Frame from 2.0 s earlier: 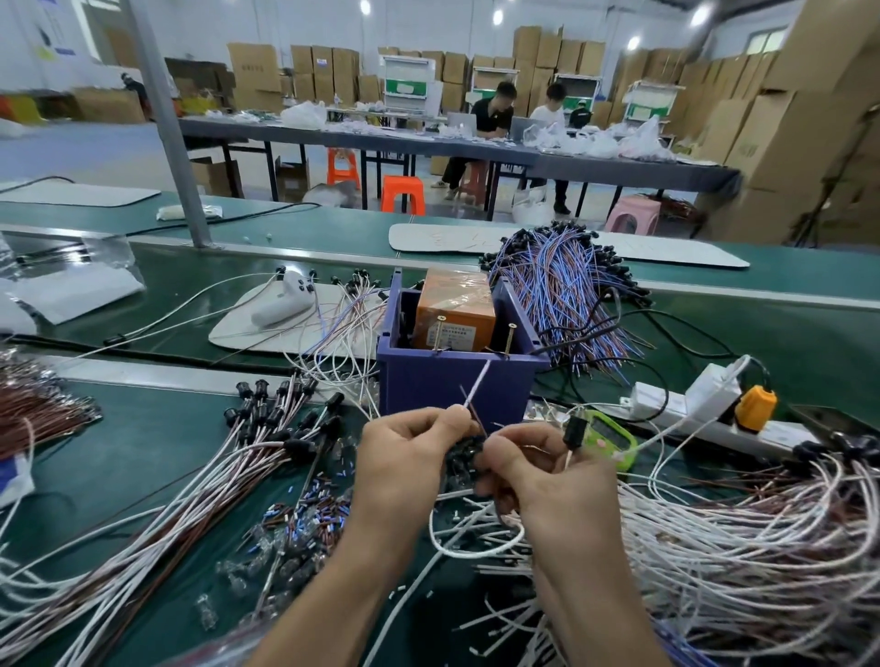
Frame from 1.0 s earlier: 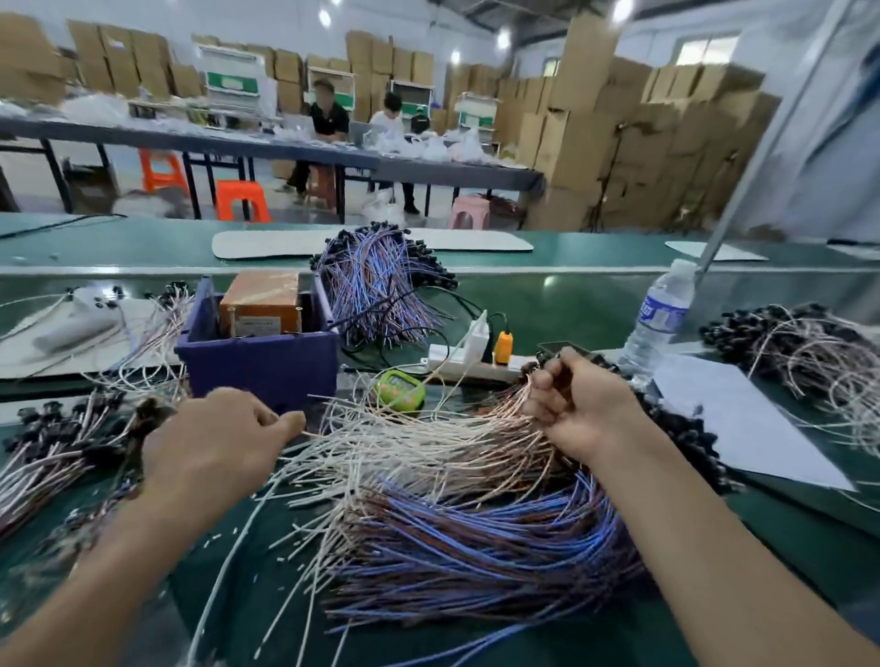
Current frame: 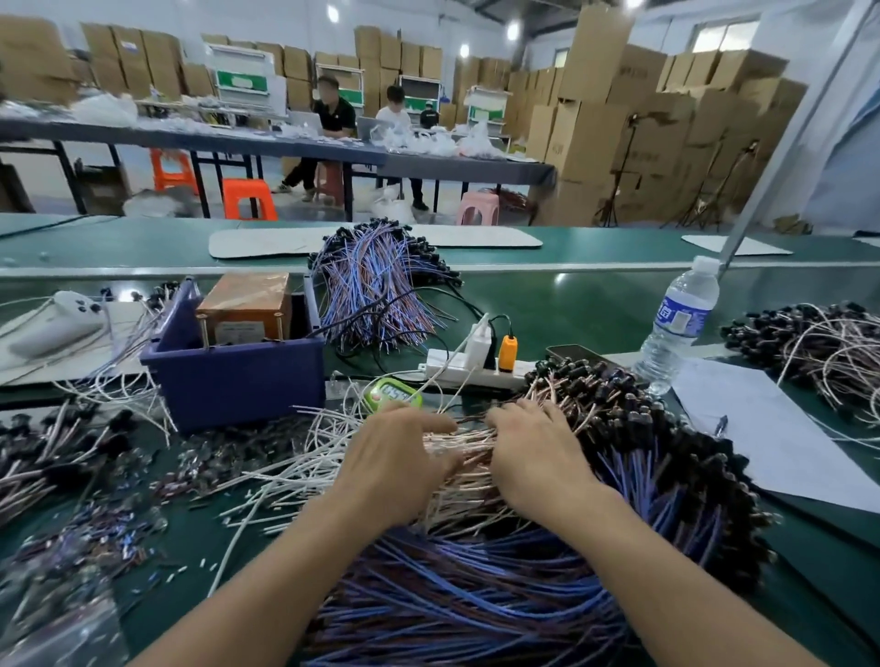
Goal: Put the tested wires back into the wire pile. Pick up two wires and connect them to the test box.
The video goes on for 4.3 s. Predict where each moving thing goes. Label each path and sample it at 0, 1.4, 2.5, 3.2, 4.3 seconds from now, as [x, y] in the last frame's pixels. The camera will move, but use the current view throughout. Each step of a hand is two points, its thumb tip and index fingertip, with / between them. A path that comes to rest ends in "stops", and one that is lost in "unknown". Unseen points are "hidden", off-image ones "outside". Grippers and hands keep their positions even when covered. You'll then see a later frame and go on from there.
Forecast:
white and brown wire pair with black bulb socket: hidden outside [114, 481] [78, 597] [171, 474]
left hand: [466, 450]/[454, 419] outside outside [74, 474]/[65, 460] [89, 493]/[83, 468]
right hand: [506, 448]/[489, 423] [19, 424]/[2, 433] [294, 377]/[251, 411] [53, 487]/[66, 507] [243, 390]/[216, 398]

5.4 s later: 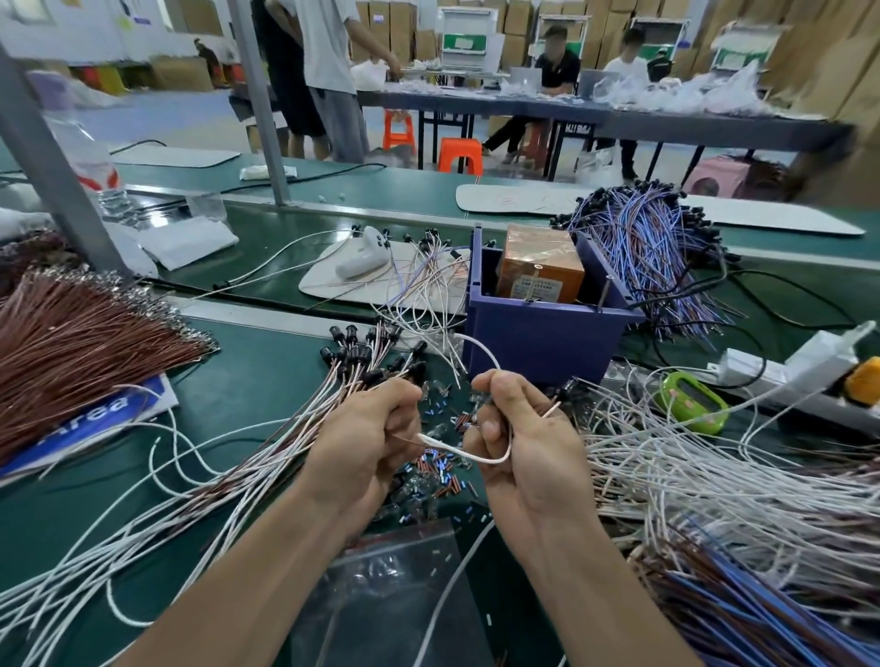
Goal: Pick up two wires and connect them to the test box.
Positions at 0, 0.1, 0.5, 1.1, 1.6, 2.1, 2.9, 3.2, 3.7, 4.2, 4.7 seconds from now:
white and brown wire pair with black bulb socket: [461, 452] [460, 451] [448, 428] [503, 416] [546, 392] [572, 386] [576, 386] [576, 384] [576, 371] [568, 368] [586, 417]
left hand: [419, 392]/[390, 427] [423, 393]/[389, 428] [400, 365]/[426, 372] [456, 434]/[457, 375] [484, 398]/[489, 326] [524, 352]/[542, 358] [551, 331]/[561, 337] [551, 330]/[560, 338] [551, 332]/[564, 340] [549, 332]/[560, 338] [559, 363]/[570, 371]
right hand: [489, 377]/[471, 385] [486, 377]/[468, 386] [484, 387]/[467, 392] [558, 375]/[542, 372] [596, 375]/[586, 374] [597, 372]/[585, 368] [615, 368]/[600, 363] [620, 368]/[603, 362] [632, 356]/[609, 351] [620, 348]/[596, 345] [658, 375]/[629, 374]

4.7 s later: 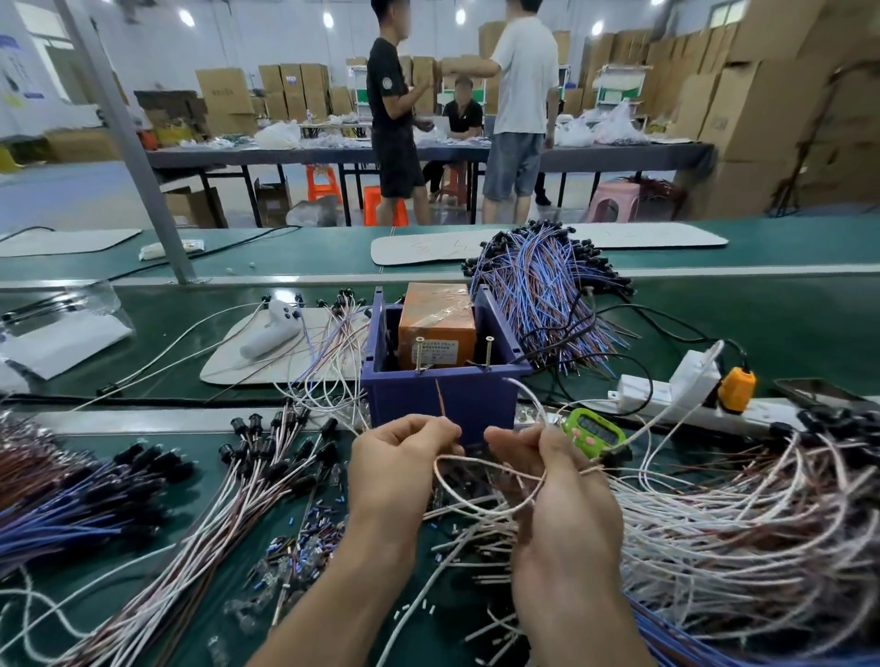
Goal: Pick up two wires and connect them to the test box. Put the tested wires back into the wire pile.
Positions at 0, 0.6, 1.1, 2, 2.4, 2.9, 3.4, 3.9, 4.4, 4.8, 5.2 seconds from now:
white and brown wire pair with black bulb socket: [484, 484] [555, 446] [697, 464] [714, 517] hidden hidden hidden hidden hidden hidden hidden
small bundle of blue and brown socket wires: [62, 509] [62, 509] [62, 509] [62, 509] [62, 509] outside outside outside outside outside outside
small bundle of white and brown socket wires: [199, 536] [199, 536] [199, 536] [199, 536] [199, 536] [177, 617] [203, 615] [212, 593] [176, 597] [138, 643] [138, 643]
left hand: [455, 430]/[464, 438] [580, 484]/[543, 364] [613, 494]/[658, 514] [668, 517]/[639, 490] [262, 475]/[275, 463] outside [86, 524]/[96, 478] [1, 597]/[21, 529] outside outside outside
right hand: [544, 429]/[514, 435] [600, 353]/[534, 425] [790, 355]/[721, 459] [785, 431]/[862, 482] [348, 501]/[393, 535] [124, 543]/[133, 561] [200, 580]/[130, 620] [259, 524]/[190, 554] [250, 506]/[170, 499] [97, 528]/[56, 506] [142, 491]/[108, 500]

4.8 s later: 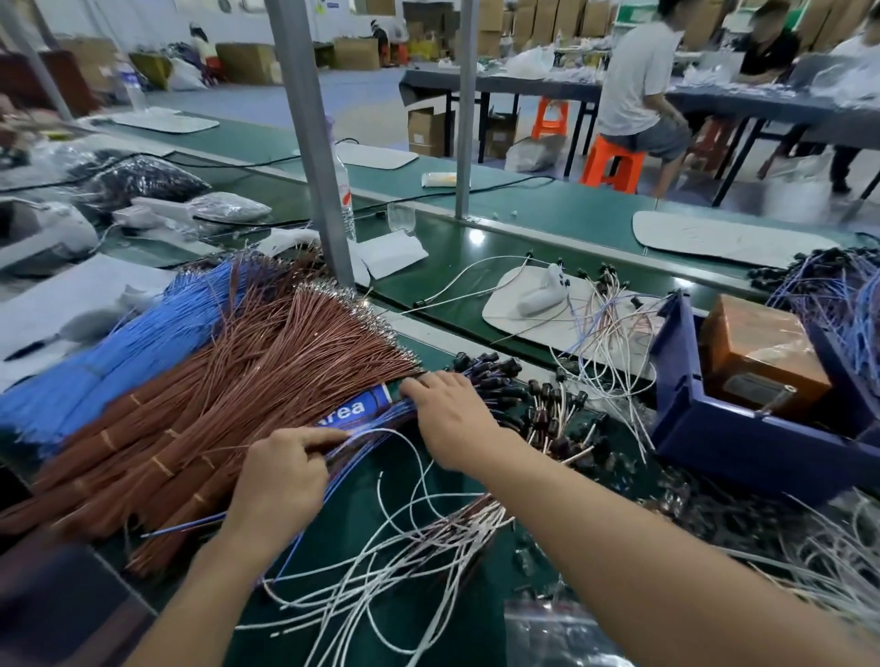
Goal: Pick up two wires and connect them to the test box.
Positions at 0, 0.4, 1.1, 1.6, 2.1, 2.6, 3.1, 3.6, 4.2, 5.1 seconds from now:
blue and brown wire pair with black bulb socket: hidden hidden hidden [489, 353] [630, 410] [780, 569] [841, 601] [804, 576] [801, 546] [869, 572]
small bundle of blue and brown socket wires: [357, 447] [370, 464] [397, 465] [413, 453] stops
left hand: [308, 458]/[345, 435] [334, 443]/[344, 412] [382, 468]/[401, 433] [441, 376]/[446, 342] [514, 376]/[526, 381] [690, 532]/[704, 542] [854, 605]/[846, 610] [733, 545]/[755, 543] [757, 512]/[769, 503] [823, 499]/[861, 529]
right hand: [432, 419]/[407, 389] [469, 408]/[448, 405] [509, 411]/[496, 413] [519, 340]/[509, 346] [756, 445]/[748, 432] outside [857, 590]/[822, 593] [857, 598]/[858, 610] [843, 577]/[850, 593] outside

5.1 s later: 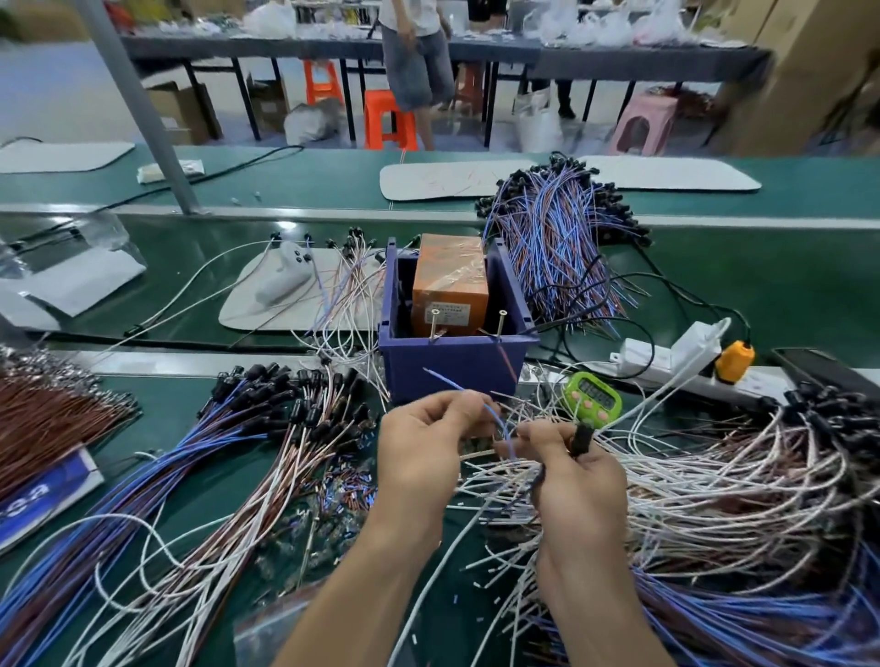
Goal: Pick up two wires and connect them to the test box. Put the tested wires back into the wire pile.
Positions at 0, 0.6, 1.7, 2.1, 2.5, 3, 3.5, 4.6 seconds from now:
blue and brown wire pair with black bulb socket: [503, 440] [469, 473] [470, 476] [489, 528] [658, 536] [814, 647] hidden hidden
left hand: [472, 395]/[492, 410] [424, 362]/[449, 371] [432, 367]/[455, 375] [512, 419]/[517, 412] [540, 448]/[553, 467] [662, 615]/[674, 611] [667, 634]/[668, 588] [289, 466]/[292, 460]
right hand: [533, 418]/[514, 424] [541, 400]/[518, 408] [539, 401]/[520, 409] [513, 435]/[504, 463] [837, 499]/[819, 477] outside outside [332, 470]/[306, 472]

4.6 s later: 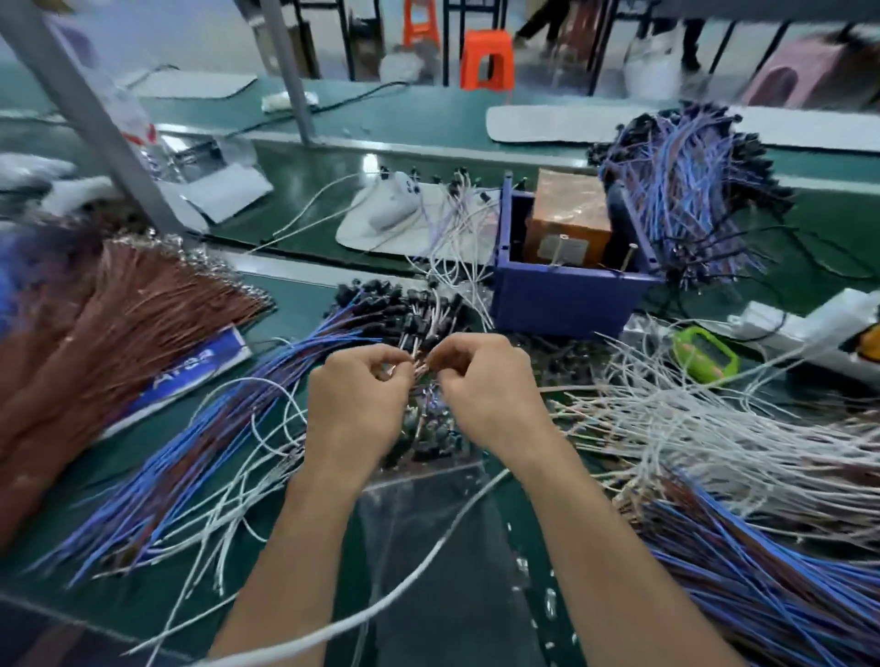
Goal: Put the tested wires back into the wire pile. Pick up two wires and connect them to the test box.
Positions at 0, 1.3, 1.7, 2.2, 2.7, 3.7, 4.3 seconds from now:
white and brown wire pair with black bulb socket: [418, 369] [533, 367] [567, 383] [576, 388] [578, 385] [637, 403] [613, 433]
left hand: [408, 362]/[410, 359] [458, 379]/[475, 364] [504, 381]/[515, 370] [493, 392]/[503, 377] [414, 366]/[424, 355] [644, 424]/[646, 419] [630, 489]/[621, 502]
right hand: [447, 372]/[425, 369] [636, 339]/[644, 311] [672, 349]/[683, 334] [716, 360]/[742, 352] [790, 379]/[820, 369] [745, 400]/[780, 394] [597, 358]/[587, 372]

